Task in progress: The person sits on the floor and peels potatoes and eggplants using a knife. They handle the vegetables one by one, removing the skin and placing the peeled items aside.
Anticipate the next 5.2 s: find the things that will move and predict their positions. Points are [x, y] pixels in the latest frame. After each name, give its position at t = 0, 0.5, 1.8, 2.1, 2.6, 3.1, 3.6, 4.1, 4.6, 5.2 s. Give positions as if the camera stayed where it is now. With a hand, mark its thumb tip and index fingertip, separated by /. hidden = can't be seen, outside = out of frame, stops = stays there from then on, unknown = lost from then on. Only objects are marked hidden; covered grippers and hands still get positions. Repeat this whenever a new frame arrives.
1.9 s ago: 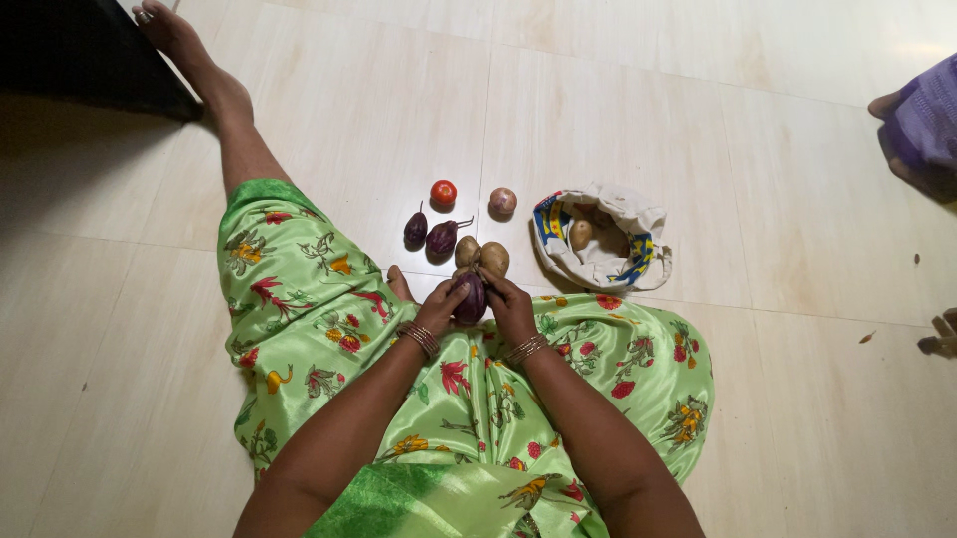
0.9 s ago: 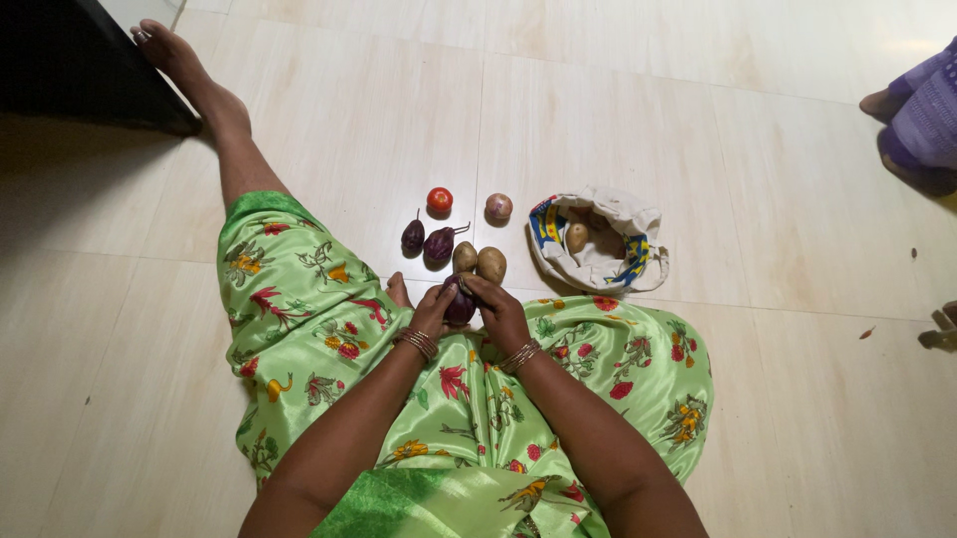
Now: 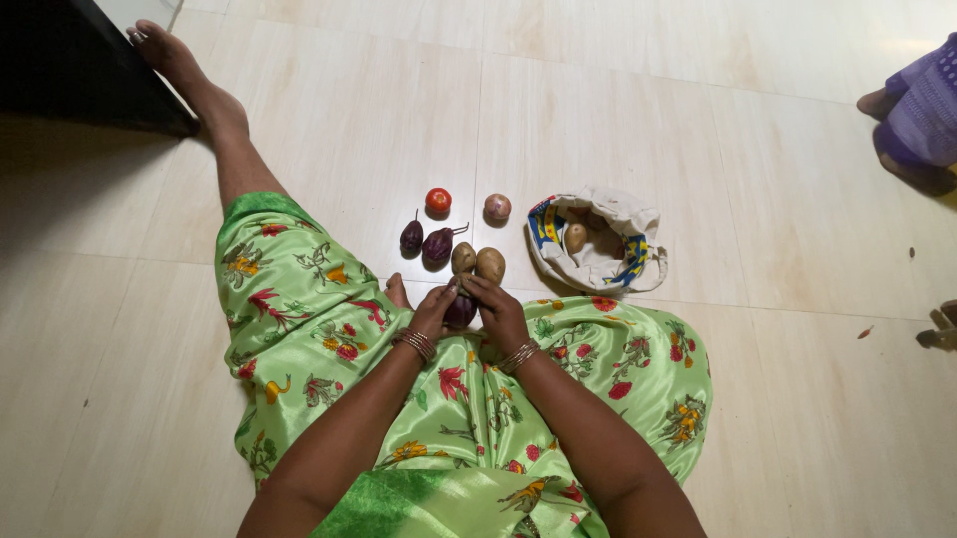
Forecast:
right hand: [483, 306]/[465, 282] [477, 312]/[459, 290] [487, 297]/[475, 281] [466, 306]/[460, 292] [464, 311]/[456, 295] [475, 298]/[469, 287] [474, 298]/[470, 286] [475, 301]/[469, 287] [485, 289]/[478, 281] [481, 291]/[474, 282]

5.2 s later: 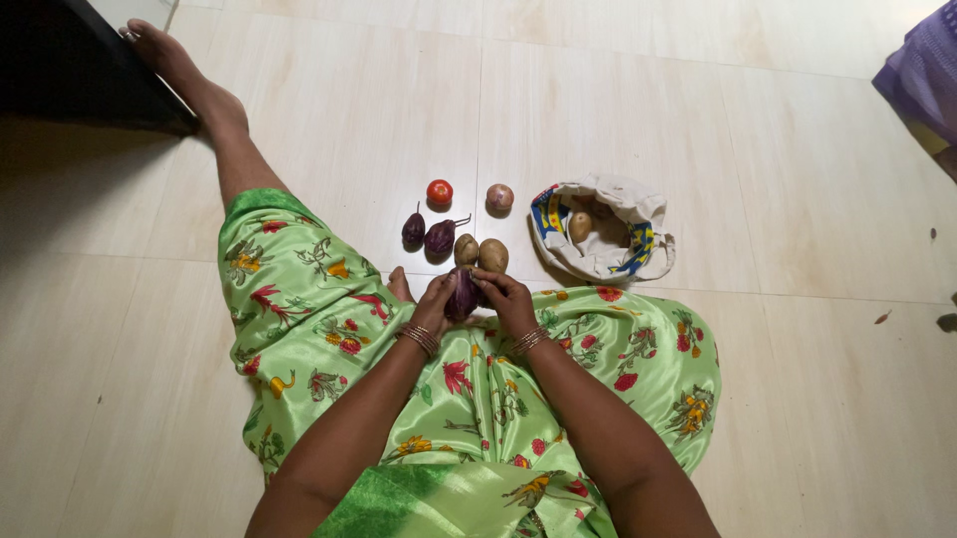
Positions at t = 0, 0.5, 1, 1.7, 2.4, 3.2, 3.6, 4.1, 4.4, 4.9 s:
large purple eggplant: [462, 294] [458, 298] [459, 295] [451, 284] [446, 285] [460, 290] [440, 284] [443, 286] [464, 294] [456, 290]
small dark checked cloth: [477, 281] [466, 278] [469, 275] [472, 290] [457, 284] [479, 283] [464, 294] [462, 288] [483, 285] [478, 290]

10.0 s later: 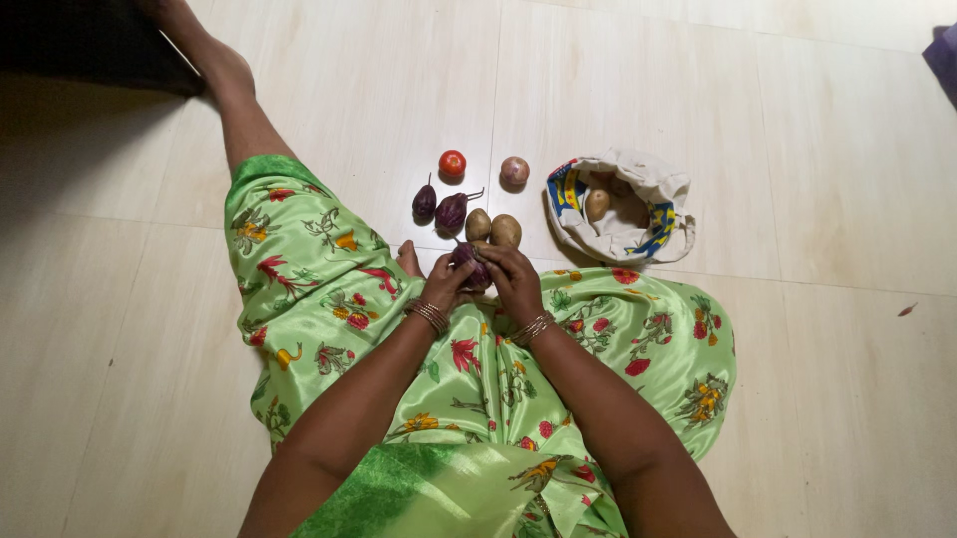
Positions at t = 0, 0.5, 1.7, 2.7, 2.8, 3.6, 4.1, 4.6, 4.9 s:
large purple eggplant: [471, 266] [467, 256] [420, 148] [425, 160] stops
small dark checked cloth: [483, 260] [491, 266] [479, 246] hidden hidden hidden [488, 230] [524, 230] [481, 236]
brown potato: [597, 205] [597, 205] [597, 205] [597, 205] [602, 197] [588, 207] [480, 259] [486, 250] [473, 236]
left hand: [471, 264]/[466, 256] [469, 256]/[455, 242] [408, 156]/[420, 127] [496, 237]/[495, 216] [500, 249]/[497, 230] [492, 263]/[493, 256] [459, 226]/[477, 232] [470, 226]/[479, 222] [456, 218]/[466, 209]
right hand: [490, 265]/[484, 252] [491, 271]/[484, 257] [486, 247]/[482, 230] [626, 186]/[614, 182] [622, 178]/[614, 172] [578, 198]/[592, 189] [483, 250]/[486, 227] [530, 230]/[523, 211] [495, 250]/[478, 238]

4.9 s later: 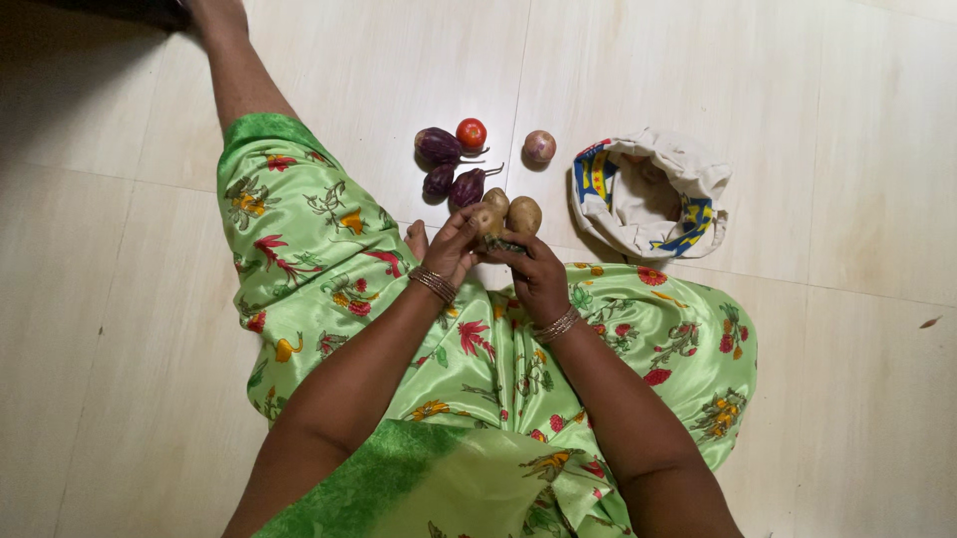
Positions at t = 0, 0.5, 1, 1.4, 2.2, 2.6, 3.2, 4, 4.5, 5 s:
small dark checked cloth: [501, 245] [503, 235] [504, 234] [508, 236] [515, 232] [522, 238] [516, 235] stops
left hand: [472, 218]/[483, 207] [488, 232]/[496, 215] [491, 235]/[492, 212] [492, 237]/[491, 214] [493, 235]/[502, 221] [488, 230]/[499, 221] [492, 234]/[492, 222] stops
right hand: [514, 260]/[497, 249] [521, 254]/[505, 238] [520, 255]/[505, 236] [520, 254]/[508, 237] [526, 246]/[515, 229] [528, 245]/[518, 225] [525, 245]/[515, 225] stops

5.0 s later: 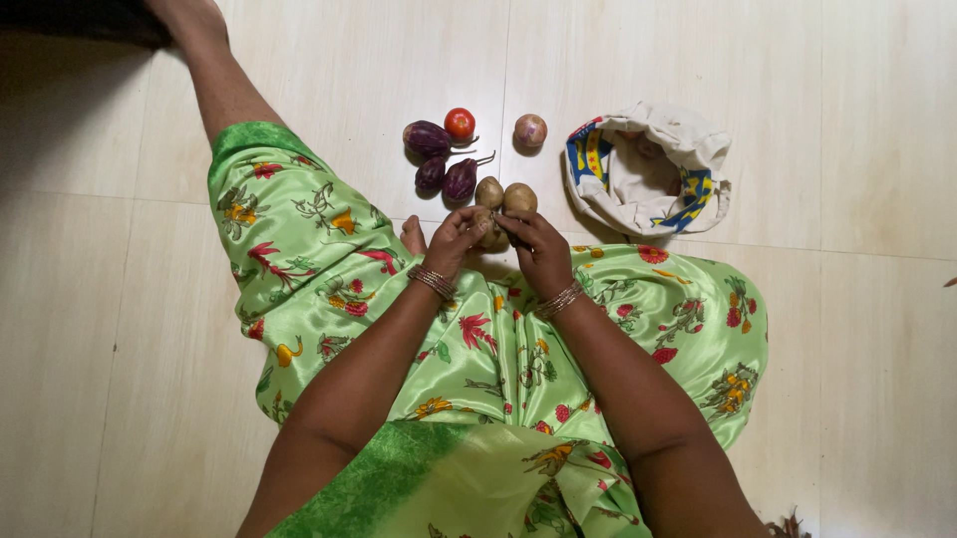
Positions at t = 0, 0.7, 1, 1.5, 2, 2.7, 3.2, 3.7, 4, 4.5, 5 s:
brown potato: [481, 224] [474, 227] [492, 238] [491, 243] [488, 239] [474, 236] [471, 236] [472, 238] [491, 243] [491, 246] [485, 237]
left hand: [482, 225]/[483, 210] [480, 222]/[479, 215] [497, 240]/[495, 227] [493, 243]/[490, 224] [491, 243]/[491, 228] [483, 233]/[478, 224] [477, 232]/[475, 223] [476, 235]/[470, 226] [490, 242]/[488, 229] [487, 242]/[489, 229] [487, 241]/[484, 221]

